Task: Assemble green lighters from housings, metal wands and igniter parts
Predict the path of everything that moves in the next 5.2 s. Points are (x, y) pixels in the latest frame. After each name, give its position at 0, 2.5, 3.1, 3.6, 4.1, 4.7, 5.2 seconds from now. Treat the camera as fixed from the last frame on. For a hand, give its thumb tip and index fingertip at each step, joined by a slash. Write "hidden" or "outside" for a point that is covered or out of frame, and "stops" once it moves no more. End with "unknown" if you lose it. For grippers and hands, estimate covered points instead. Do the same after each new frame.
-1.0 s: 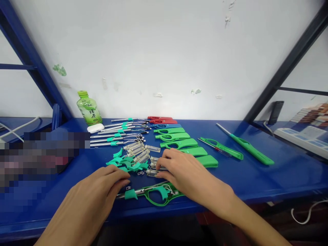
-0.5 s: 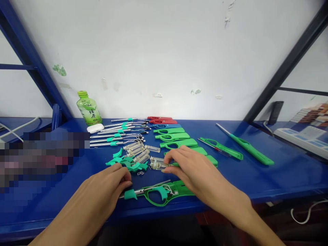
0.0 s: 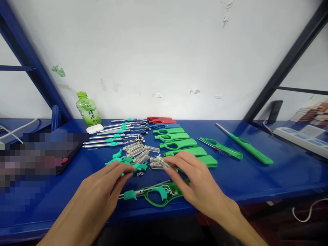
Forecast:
clear plastic fuel tank: (166, 165) (155, 191) (153, 197) (151, 200) (182, 158) (178, 175) (179, 179)
small metal lever clip: hidden (144, 186) (142, 192) (141, 195) hidden hidden hidden
left hand: (135, 170)/(134, 172) (132, 187)/(121, 229) (119, 200)/(120, 239) (127, 196)/(131, 222) (140, 184)/(148, 179) (148, 186)/(158, 181) (150, 186)/(157, 186)
right hand: (167, 169)/(162, 164) (163, 197)/(150, 189) (161, 211)/(143, 188) (162, 212)/(146, 189) (182, 164)/(177, 173) (171, 178)/(175, 183) (174, 180)/(175, 185)

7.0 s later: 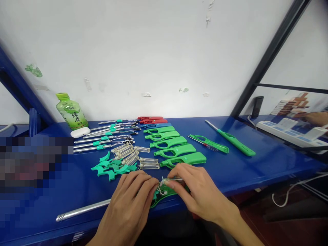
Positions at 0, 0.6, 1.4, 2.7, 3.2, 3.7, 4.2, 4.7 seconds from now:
left hand: (152, 185)/(160, 185) (151, 188)/(161, 185) (151, 186)/(159, 186) (152, 202)/(155, 187) (150, 198)/(157, 184) (151, 201)/(158, 187) (152, 201)/(160, 186) (150, 198)/(161, 186)
right hand: (166, 181)/(169, 183) (166, 188)/(171, 188) (166, 187)/(170, 186) (170, 185)/(165, 183) (171, 185)/(162, 183) (172, 183)/(161, 180) (172, 184)/(165, 182) (174, 186)/(165, 184)

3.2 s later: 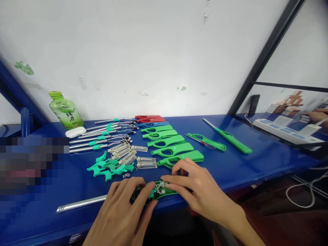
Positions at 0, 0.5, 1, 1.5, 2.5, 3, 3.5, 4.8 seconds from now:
green lighter housing with metal wand: (152, 192) (153, 191) (154, 191) (154, 190) (149, 189) (143, 192) stops
green housing cover half: (207, 141) (207, 141) (207, 141) (207, 141) (207, 141) (207, 141) (208, 141) (196, 147)
left hand: (147, 197)/(154, 184) (149, 200)/(156, 186) (149, 200)/(158, 185) (147, 198)/(158, 185) (144, 199)/(158, 184) (205, 195)/(215, 193) (87, 135)/(91, 130) (101, 168)/(111, 162)
right hand: (169, 184)/(160, 182) (169, 182)/(159, 180) (169, 183)/(163, 181) (171, 185)/(162, 183) (195, 154)/(187, 153) (197, 152)/(188, 151) (212, 144)/(210, 139) (211, 147)/(201, 148)

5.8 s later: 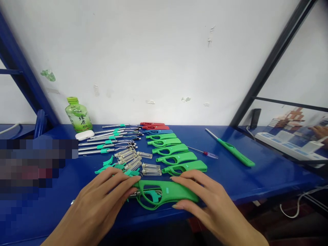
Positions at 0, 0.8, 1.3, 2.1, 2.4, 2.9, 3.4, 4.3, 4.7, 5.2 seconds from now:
green housing cover half: (167, 191) (162, 178) (162, 179) (162, 183) (162, 185) (162, 186) (162, 188) (164, 193) stops
left hand: (134, 189)/(142, 180) (132, 192)/(140, 193) (130, 190)/(138, 196) (133, 193)/(139, 188) (140, 190)/(133, 191) (137, 190)/(133, 195) (138, 190)/(136, 188) (136, 201)/(138, 189) (135, 195)/(140, 191) (136, 197)/(140, 191)
right hand: (176, 201)/(171, 180) (180, 178)/(169, 175) (179, 177)/(169, 177) (177, 181)/(168, 180) (176, 182)/(168, 181) (175, 184)/(166, 181) (175, 184)/(167, 183) (172, 197)/(163, 183) (170, 199)/(163, 186) (171, 198)/(163, 186)

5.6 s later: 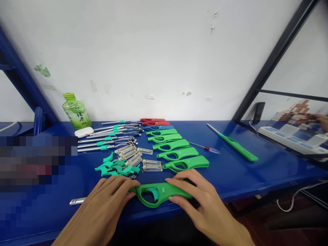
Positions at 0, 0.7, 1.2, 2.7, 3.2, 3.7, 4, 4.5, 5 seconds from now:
green lighter housing with metal wand: (151, 195) (151, 196) (152, 196) (154, 210) (154, 212) (159, 210) (151, 198) (149, 203) (149, 200)
green housing cover half: (166, 191) (165, 191) (166, 192) (175, 210) (175, 213) (179, 209) (171, 198) (169, 205) (168, 207)
left hand: (134, 192)/(140, 187) (135, 193)/(141, 188) (128, 189)/(142, 191) (109, 205)/(141, 194) (109, 208)/(143, 195) unknown
right hand: (173, 195)/(165, 182) (173, 196)/(164, 184) (174, 196)/(163, 181) (180, 225)/(169, 199) (180, 232)/(173, 198) (181, 221)/(171, 197) (179, 201)/(173, 187) (173, 208)/(167, 196) (173, 210)/(169, 188)

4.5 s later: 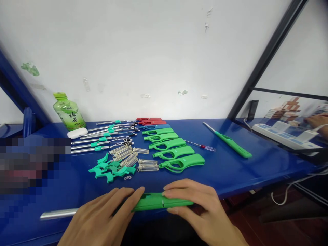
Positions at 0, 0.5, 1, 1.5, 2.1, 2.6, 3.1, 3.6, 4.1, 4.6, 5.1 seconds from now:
green lighter housing with metal wand: (145, 203) (144, 201) (143, 203) (144, 206) (144, 207) (133, 199) (132, 198) (130, 196) (129, 200) (127, 199) (126, 200)
green housing cover half: (164, 204) (163, 206) (161, 202) (162, 205) (160, 204) (154, 193) (153, 191) (152, 190) (152, 195) stops
screwdriver with clear and red handle: (202, 146) (202, 146) (202, 146) (202, 146) (202, 146) (202, 146) (208, 145) (236, 159) (189, 170) hidden hidden
left hand: (121, 207)/(143, 191) (137, 205)/(141, 183) (142, 206)/(143, 198) (144, 214)/(148, 197) (137, 210)/(148, 198) (135, 198)/(144, 188) (138, 196)/(146, 185) (146, 203)/(148, 180) (142, 203)/(147, 182) (142, 201)/(146, 182) (141, 203)/(145, 184)
right hand: (169, 208)/(162, 196) (168, 209)/(164, 187) (166, 207)/(162, 197) (167, 206)/(161, 198) (164, 207)/(159, 200) (216, 153)/(211, 150) (213, 146)/(210, 144) (253, 148)/(252, 142) (193, 165)/(189, 163) (201, 146)/(189, 148) (139, 172)/(139, 170)

